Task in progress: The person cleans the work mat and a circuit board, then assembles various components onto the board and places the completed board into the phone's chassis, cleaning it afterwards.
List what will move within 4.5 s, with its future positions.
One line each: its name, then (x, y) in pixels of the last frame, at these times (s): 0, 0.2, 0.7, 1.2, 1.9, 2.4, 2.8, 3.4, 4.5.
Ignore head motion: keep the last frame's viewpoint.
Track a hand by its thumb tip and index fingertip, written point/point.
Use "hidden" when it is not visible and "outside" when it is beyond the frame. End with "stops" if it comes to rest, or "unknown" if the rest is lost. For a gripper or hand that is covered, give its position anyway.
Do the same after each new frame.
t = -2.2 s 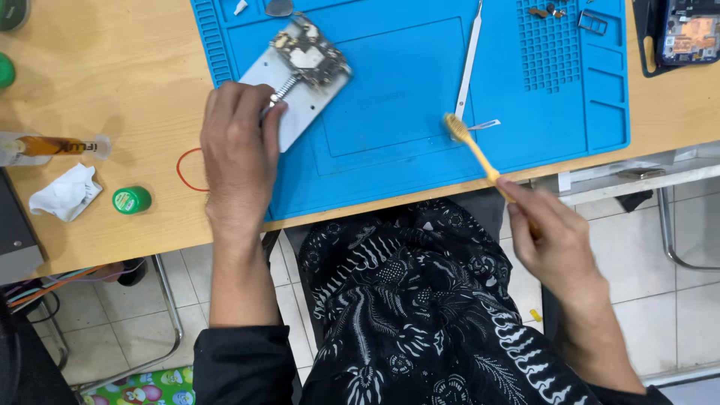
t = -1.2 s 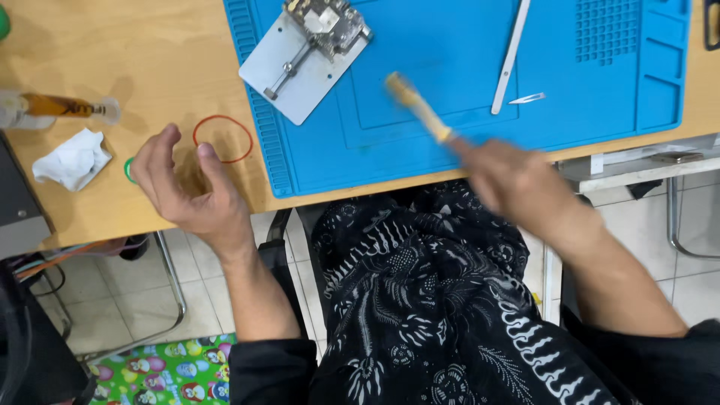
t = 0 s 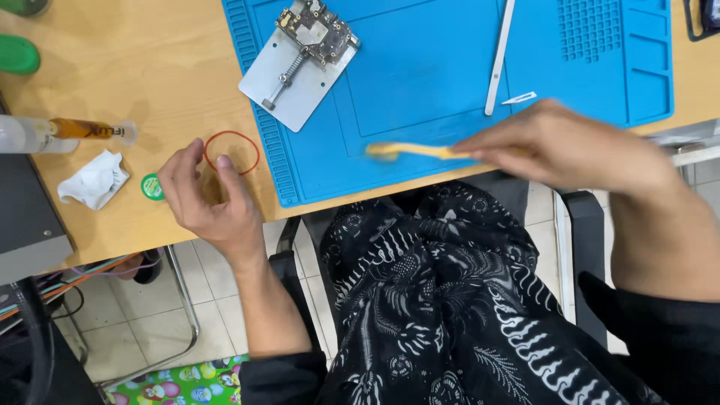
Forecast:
yellow toothbrush: (444, 152) (513, 122) (624, 105) (639, 106) (570, 61) (580, 133) (592, 145) (374, 247) (586, 135)
metal scalpel: (501, 51) (501, 51) (501, 51) outside outside stops
small scalpel blade: (519, 99) (519, 99) (519, 99) (519, 99) hidden hidden hidden (202, 190) (284, 186)
left hand: (213, 155)/(199, 144) (221, 153)/(204, 143) (407, 125)/(390, 111) outside (486, 114)/(514, 115) (494, 131)/(503, 144) (506, 133)/(508, 154) (179, 188)/(181, 188) (271, 183)/(273, 184)
right hand: (481, 163)/(451, 151) (555, 157)/(540, 140) (634, 139)/(620, 122) (622, 152)/(623, 130) (588, 91)/(566, 73) (594, 173)/(584, 146) (594, 188)/(597, 156) (404, 272)/(379, 249) (632, 167)/(601, 152)

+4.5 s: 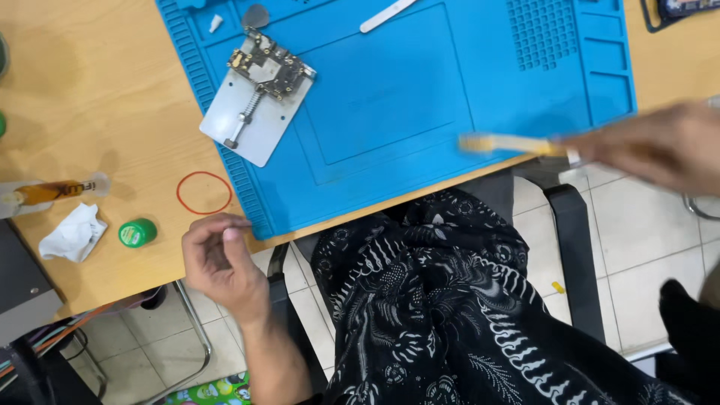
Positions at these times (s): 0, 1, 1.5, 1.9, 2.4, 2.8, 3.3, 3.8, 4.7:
yellow toothbrush: (534, 145) (367, 160) (428, 43) outside outside hidden hidden hidden hidden
metal circuit board holder: (254, 107) (254, 107) (254, 107) (254, 107) (247, 102) (317, 140) (349, 149) stops
phone circuit board: (269, 66) (269, 66) (269, 66) (269, 66) (255, 68) (342, 114) (382, 130) stops
small scalpel blade: (242, 226) (252, 215) (257, 209) (391, 130) (389, 131) (427, 111) (473, 86) (475, 87) (478, 93)
crumpled white tissue: (73, 233) (73, 233) (73, 233) (73, 233) (73, 233) (73, 233) (73, 233) (73, 233) (48, 250)
left hand: (227, 226)/(230, 225) (208, 220)/(210, 219) (236, 210)/(243, 213) (389, 141)/(391, 124) (242, 114)/(232, 111) (312, 146)/(308, 143) (329, 154)/(316, 163) (321, 150)/(320, 162) (72, 260)/(10, 262)
right hand: (594, 165)/(562, 152) (413, 186)/(381, 169) (484, 58)/(452, 42) unknown

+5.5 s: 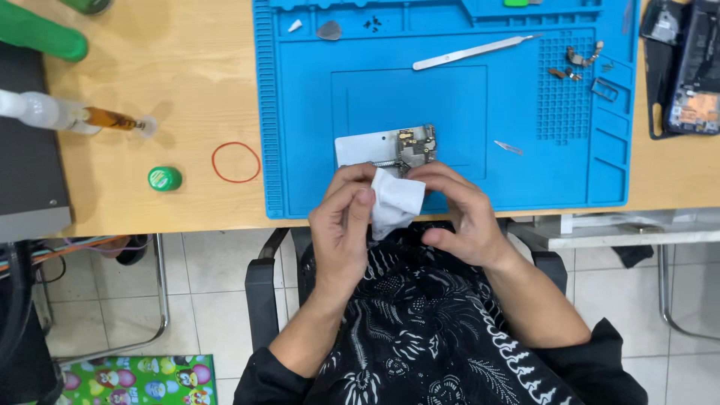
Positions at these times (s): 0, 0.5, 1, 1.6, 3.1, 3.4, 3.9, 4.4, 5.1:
metal circuit board holder: (382, 155) (382, 155) (382, 155) (382, 155) (388, 172) (385, 164) (379, 162) (379, 155) (188, 30)
phone circuit board: (416, 146) (416, 146) (416, 146) (416, 146) (415, 166) (416, 163) (417, 152) (487, 111) (522, 256)
crumpled white tissue: (395, 200) (420, 206) (363, 150) (377, 152) (387, 131) (387, 131) (321, 83) (286, 102) (286, 102)
left hand: (367, 186)/(384, 206) (405, 221)/(412, 211) (355, 174)/(370, 166) (357, 169)/(348, 167) (389, 169)/(389, 150) (381, 164)/(378, 160) (291, 98)/(304, 80) (365, 162)/(363, 157) (186, 48)/(169, 37)
right hand: (425, 245)/(407, 185) (439, 215)/(435, 215) (485, 183)/(480, 187) (496, 186)/(491, 190) (414, 180)/(404, 134) (411, 180)/(400, 127) (414, 179)/(411, 115) (483, 145)/(510, 67) (597, 264)/(506, 214)

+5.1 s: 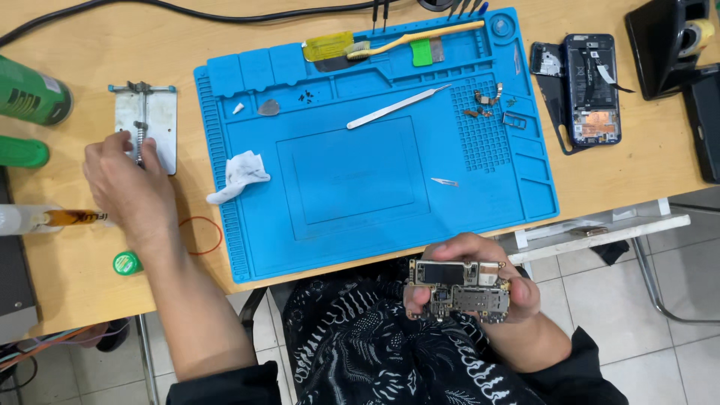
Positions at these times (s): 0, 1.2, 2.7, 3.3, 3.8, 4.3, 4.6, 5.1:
phone circuit board: (459, 290) (462, 316) (304, 199) (304, 199) (304, 199) (303, 197) (351, 166) (514, 283)
small scalpel blade: (444, 181) (444, 181) hidden (443, 182) (591, 126) (600, 115) stops
open phone chassis: (592, 89) (592, 89) (429, 170) (394, 214) (388, 213) stops
left hand: (145, 144)/(129, 137) (444, 379)/(409, 288) (399, 246)/(376, 183) (425, 206)/(411, 168) (433, 223)/(412, 177) (303, 219)/(289, 183) (341, 184)/(335, 147) (469, 123)/(472, 106)
right hand: (514, 290)/(435, 256) (520, 298)/(435, 286) (419, 215)/(460, 118) (456, 184)/(459, 182) (599, 125)/(602, 125) unknown

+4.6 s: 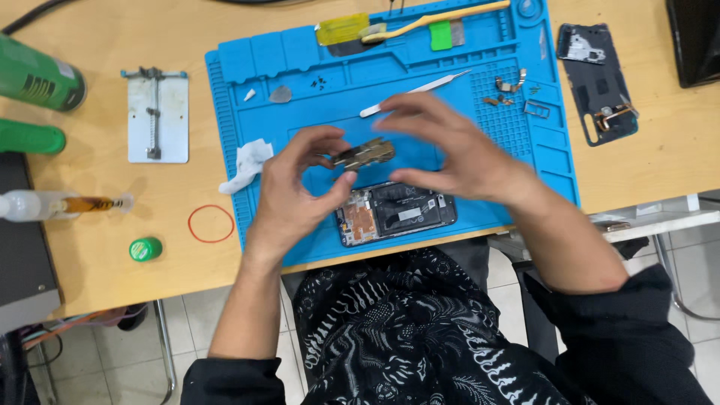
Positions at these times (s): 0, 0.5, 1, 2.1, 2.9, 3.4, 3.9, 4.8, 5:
phone circuit board: (360, 155) (526, 282) (467, 213) (383, 83) (384, 89) stops
small copper flex camera module: (491, 101) (497, 98) (383, 86) (359, 86) (361, 88) (360, 88) (361, 91) hidden hidden
left hand: (350, 173)/(343, 135) (485, 110)/(489, 93) (389, 84)/(393, 77) (358, 90)/(353, 84) (359, 88)/(355, 83) (360, 91)/(358, 86) (360, 94)/(358, 89) stops
right hand: (402, 168)/(391, 119) (508, 295)/(501, 269) (453, 223)/(455, 202) (374, 107)/(370, 82) (370, 109)/(371, 90) (370, 104)/(373, 89) stops

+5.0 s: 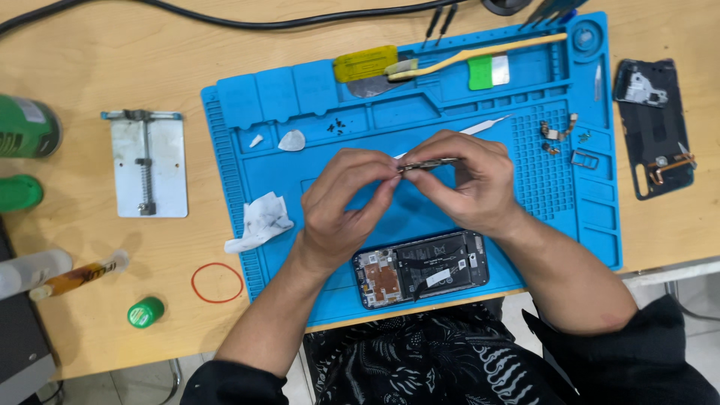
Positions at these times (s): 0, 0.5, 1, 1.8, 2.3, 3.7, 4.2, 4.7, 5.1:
phone circuit board: (428, 164) (525, 144) outside (442, 133) (441, 171) (450, 184) (459, 194) stops
small dark camera module: (550, 149) hidden hidden (406, 130) (408, 157) (424, 160) (426, 169) (428, 177) (429, 175)
left hand: (397, 173)/(399, 171) (429, 146)/(435, 137) (556, 127)/(549, 120) (396, 130)/(403, 126) (400, 160)/(406, 150) (420, 184)/(432, 179) (428, 193)/(439, 185) stops
right hand: (405, 170)/(409, 162) (493, 133)/(506, 123) (698, 51)/outside (431, 140)/(437, 121) (426, 168)/(435, 174) (434, 165)/(434, 180) (431, 178)/(438, 188) (432, 183)/(442, 193) (432, 183)/(441, 195)

